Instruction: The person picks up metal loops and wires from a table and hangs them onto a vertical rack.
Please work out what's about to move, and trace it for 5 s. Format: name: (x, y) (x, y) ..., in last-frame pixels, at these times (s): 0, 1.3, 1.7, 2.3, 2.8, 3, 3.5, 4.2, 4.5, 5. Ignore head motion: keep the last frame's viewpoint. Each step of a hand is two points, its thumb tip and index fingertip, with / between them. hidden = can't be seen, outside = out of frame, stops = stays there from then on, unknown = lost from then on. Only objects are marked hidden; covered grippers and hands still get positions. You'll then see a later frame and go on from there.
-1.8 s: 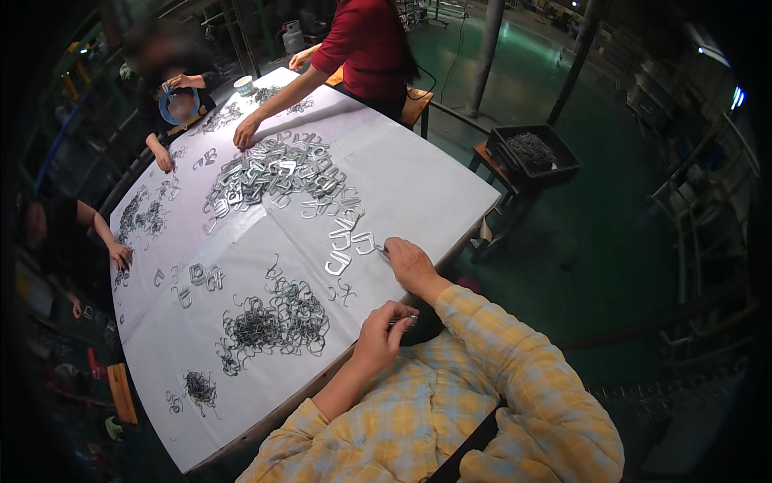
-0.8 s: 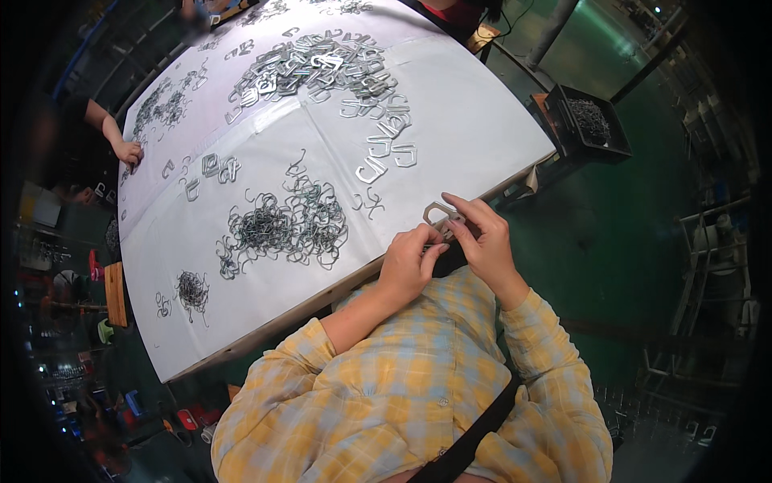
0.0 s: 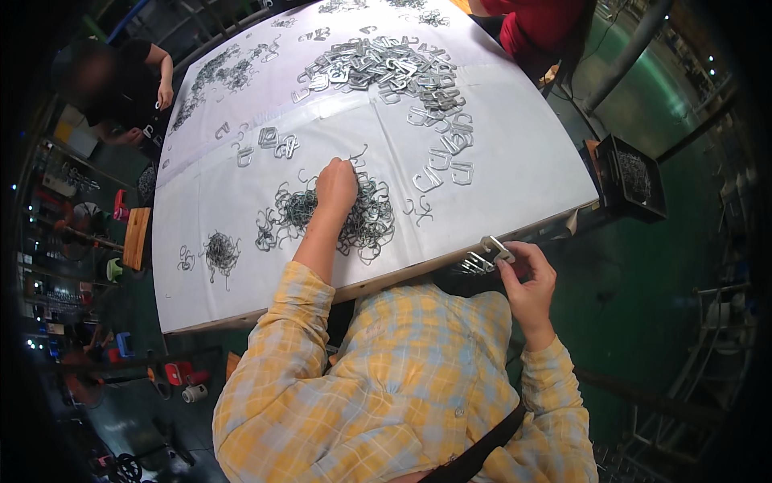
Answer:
chain of metal loops and wire hooks: (480, 260) (477, 258) (479, 267) (479, 267) (480, 251) (487, 245) (475, 257) (488, 257) stops
flat silver metal loop: (461, 174) (461, 174) (462, 174) (472, 174) (500, 213) (495, 222) (491, 241) (500, 247) (501, 247) hidden
left hand: (350, 172)/(348, 174) (474, 260)/(476, 253) (470, 267)/(474, 265) (471, 267)/(475, 262) (465, 254)/(470, 248) (472, 258)/(475, 251) (455, 242)/(454, 236) (354, 175)/(350, 173) (394, 185)/(389, 185) (487, 255)/(483, 247)
right hand: (501, 262)/(506, 246) (481, 264)/(492, 227) (470, 191)/(467, 168) (476, 180)/(482, 179) (498, 210)/(489, 211) (492, 224)/(487, 216) (501, 251)/(499, 240) (504, 256)/(504, 241) (502, 254)/(510, 228) (496, 255)/(513, 220)

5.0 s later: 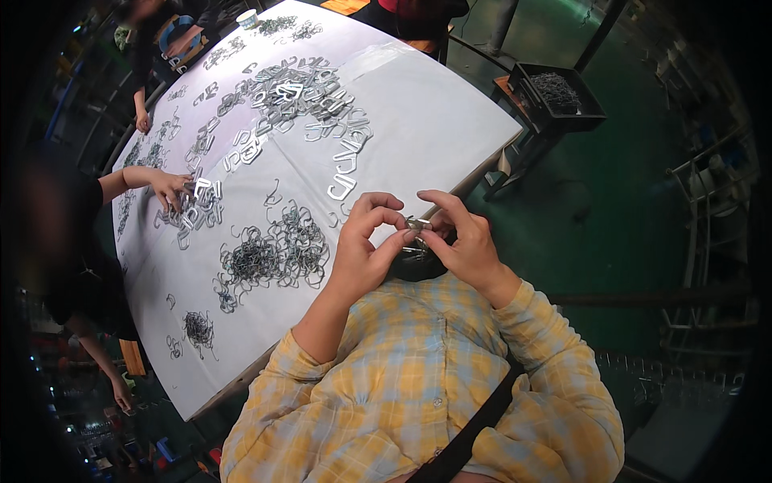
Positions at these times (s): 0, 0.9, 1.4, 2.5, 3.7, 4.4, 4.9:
chain of metal loops and wire hooks: (416, 235) (413, 264) (427, 258) (403, 232) (428, 239) stops
flat silver metal loop: (341, 187) (340, 187) (371, 185) (384, 215) (430, 224) stops
left hand: (411, 236)/(404, 231) (411, 264)/(417, 254) (425, 264)/(426, 254) (409, 242)/(403, 240) (313, 250)/(311, 247) (291, 261)/(292, 257) (297, 271)/(297, 269)
right hand: (424, 231)/(421, 192) (364, 196)/(348, 189) (383, 190)/(381, 186) (411, 212)/(392, 195) (455, 229)/(443, 207) (450, 234)/(437, 213) (452, 233)/(439, 212)

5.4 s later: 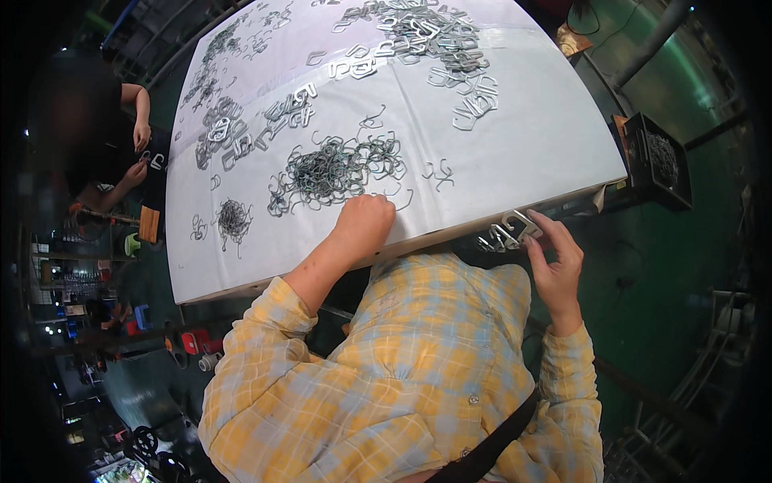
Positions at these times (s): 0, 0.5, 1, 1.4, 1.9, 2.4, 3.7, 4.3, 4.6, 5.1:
chain of metal loops and wire hooks: (507, 235) (495, 238) (507, 235) (504, 240) (488, 250) (488, 240) (537, 234) (529, 237) stops
flat silver metal loop: (521, 225) (502, 226) hidden hidden hidden hidden hidden hidden hidden hidden
flat silver metal loop: hidden hidden hidden hidden (480, 108) (497, 137) (559, 225) (556, 227) (553, 227) (548, 228)
handful of silver metal loops: hidden hidden hidden hidden hidden hidden (457, 87) (487, 131) stops
left hand: (379, 219)/(378, 219) (467, 239)/(468, 232) (505, 234)/(507, 227) (496, 240)/(505, 236) (484, 251)/(491, 246) (486, 242)/(492, 236) (478, 90)/(464, 60) (480, 152)/(483, 130) (337, 168)/(337, 161) (349, 148)/(352, 147)
right hand: (531, 240)/(531, 214) (510, 241)/(520, 206) (508, 242)/(528, 201) (519, 242)/(529, 201) (470, 118)/(491, 111) (496, 146)/(500, 131) (565, 243)/(583, 214) (564, 245)/(575, 216) unknown

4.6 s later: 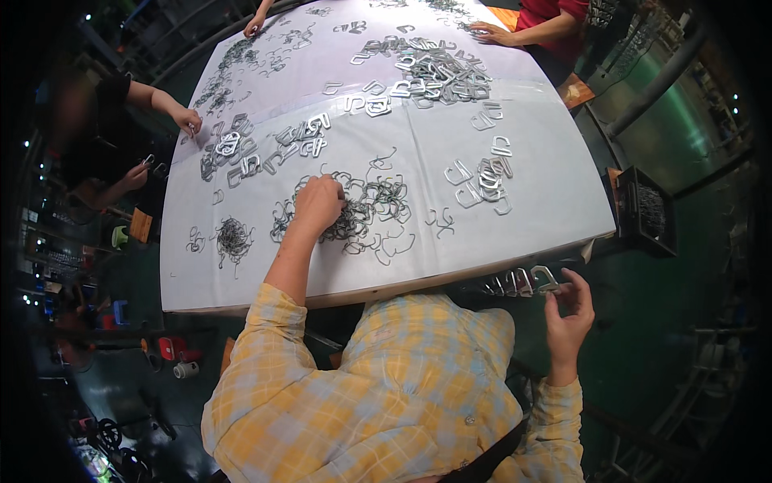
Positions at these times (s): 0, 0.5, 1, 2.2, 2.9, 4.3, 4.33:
chain of metal loops and wire hooks: (519, 285) (518, 283) (508, 288) (492, 291) (490, 295) (502, 281) (504, 282)
flat silver metal loop: (542, 279) (538, 279) (525, 280) hidden hidden hidden hidden
flat silver metal loop: hidden hidden hidden (500, 199) (511, 227) (524, 268) (526, 269)
left hand: (342, 203)/(342, 196) (355, 184)/(358, 184) (385, 197)/(382, 195) (488, 296)/(493, 291) (488, 295)/(490, 290) (470, 264)/(473, 258) (462, 255)/(464, 249)

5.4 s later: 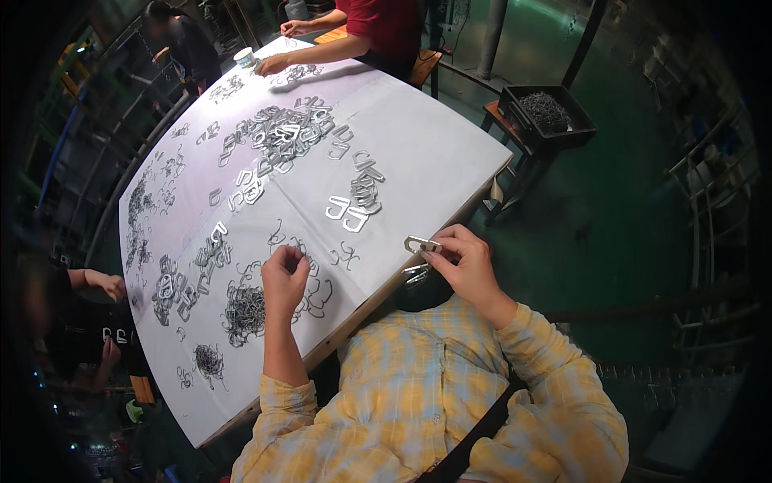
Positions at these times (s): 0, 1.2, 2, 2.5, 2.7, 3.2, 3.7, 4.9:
chain of metal loops and wire hooks: (419, 260) (397, 286) (414, 284) (411, 258) (415, 263) (408, 271) (425, 259) (466, 248)
flat silver metal loop: hidden (368, 178) (392, 183) (404, 230) (405, 243) (409, 247) (436, 227) (472, 211)
left hand: (305, 259)/(301, 261) (392, 291)/(393, 284) (408, 295)/(409, 290) (405, 276)/(405, 267) (415, 279)/(414, 272) (397, 272)/(392, 265) (289, 273)/(290, 273) (467, 223)/(465, 215)
right hand: (428, 255)/(428, 246) (372, 188)/(366, 174) (392, 191)/(395, 172) (404, 237)/(412, 230) (407, 249)/(407, 237) (423, 254)/(410, 239) (444, 235)/(436, 217) (469, 219)/(473, 214)

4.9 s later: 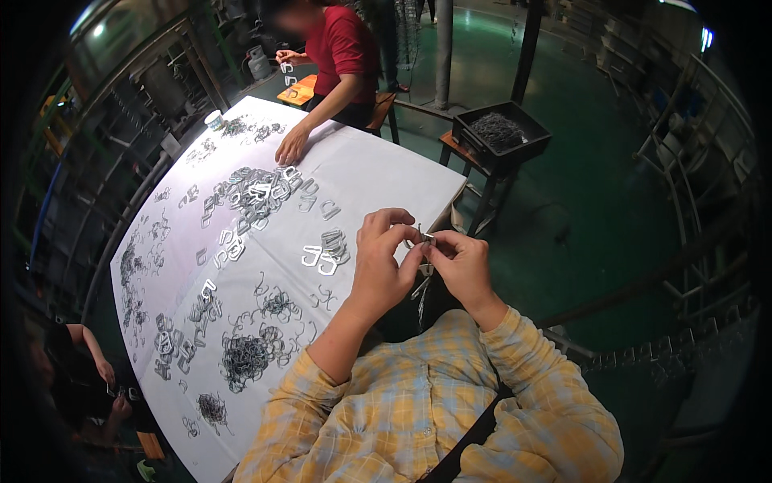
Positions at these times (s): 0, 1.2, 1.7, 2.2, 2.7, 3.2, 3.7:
chain of metal loops and wire hooks: (425, 272) (466, 246) (479, 248) (496, 238) (526, 244) (599, 241) (694, 292)
flat silver metal loop: (425, 238) (482, 201) (502, 194) (527, 186) (577, 181) (657, 165) hidden
left hand: (420, 249)/(416, 242) (182, 360)/(316, 469) (201, 387)/(301, 456) (463, 453)/(487, 432) (623, 397)/(637, 355) (418, 252)/(414, 232) (401, 272)/(401, 254)
right hand: (424, 246)/(428, 240) (493, 202)/(493, 199) (514, 195)/(514, 192) (538, 189)/(537, 185) (591, 184)/(591, 179) (674, 169)/(669, 164) unknown

